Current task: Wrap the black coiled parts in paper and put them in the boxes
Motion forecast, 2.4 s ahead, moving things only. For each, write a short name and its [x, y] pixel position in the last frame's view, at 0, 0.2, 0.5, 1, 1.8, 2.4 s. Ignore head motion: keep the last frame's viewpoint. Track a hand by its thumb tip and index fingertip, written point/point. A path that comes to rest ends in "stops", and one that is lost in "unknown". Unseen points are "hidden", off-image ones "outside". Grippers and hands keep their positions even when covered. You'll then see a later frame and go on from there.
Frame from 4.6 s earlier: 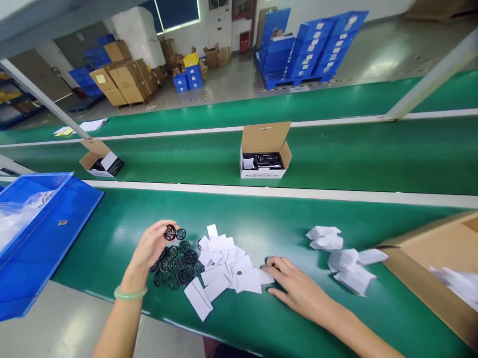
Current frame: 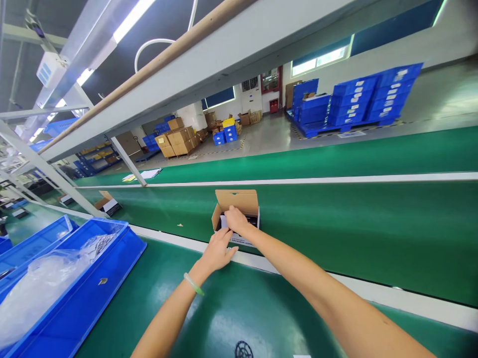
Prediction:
white paper-wrapped pouch: [225, 221] [233, 225] [240, 225] [259, 220] stops
black round coiled part: hidden hidden hidden [243, 343] outside outside
left hand: [236, 248]/[235, 231] [233, 276]/[237, 262] outside/[253, 341] [244, 346]/[246, 333] unknown
right hand: [227, 218]/[226, 218] [236, 225]/[236, 226] [239, 227]/[242, 224] outside outside outside

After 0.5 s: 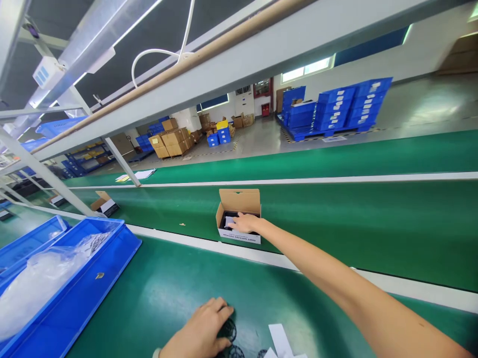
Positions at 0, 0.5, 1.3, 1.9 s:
white paper-wrapped pouch: [230, 222] [247, 217] stops
black round coiled part: hidden [226, 312] outside outside
flat white paper packet: hidden hidden outside [319, 356]
left hand: [228, 346]/[237, 316] [227, 313]/[230, 306] outside outside
right hand: [228, 222]/[231, 220] [343, 347]/[317, 319] outside outside

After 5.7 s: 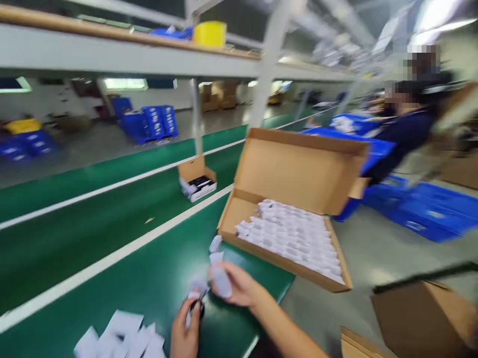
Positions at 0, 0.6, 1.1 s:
white paper-wrapped pouch: [220, 280] [227, 301] [211, 305]
black round coiled part: hidden [194, 340] outside
flat white paper packet: hidden [189, 322] [200, 352]
right hand: [210, 264]/[211, 279] [225, 277]/[222, 296] [212, 287]/[206, 300]

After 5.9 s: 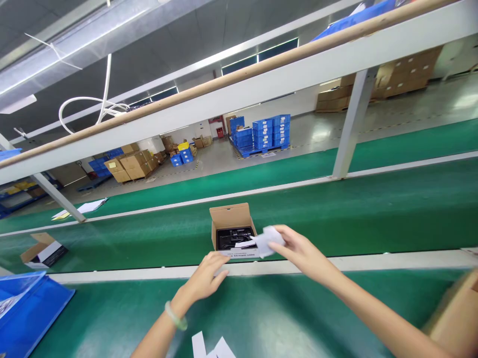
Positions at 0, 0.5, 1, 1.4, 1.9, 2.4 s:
white paper-wrapped pouch: [267, 241] [233, 236] [239, 247] [252, 270] [252, 270] hidden
flat white paper packet: hidden outside outside outside [238, 356] outside
right hand: [269, 242]/[264, 234] [239, 231]/[239, 232] [252, 234]/[247, 233] outside outside outside

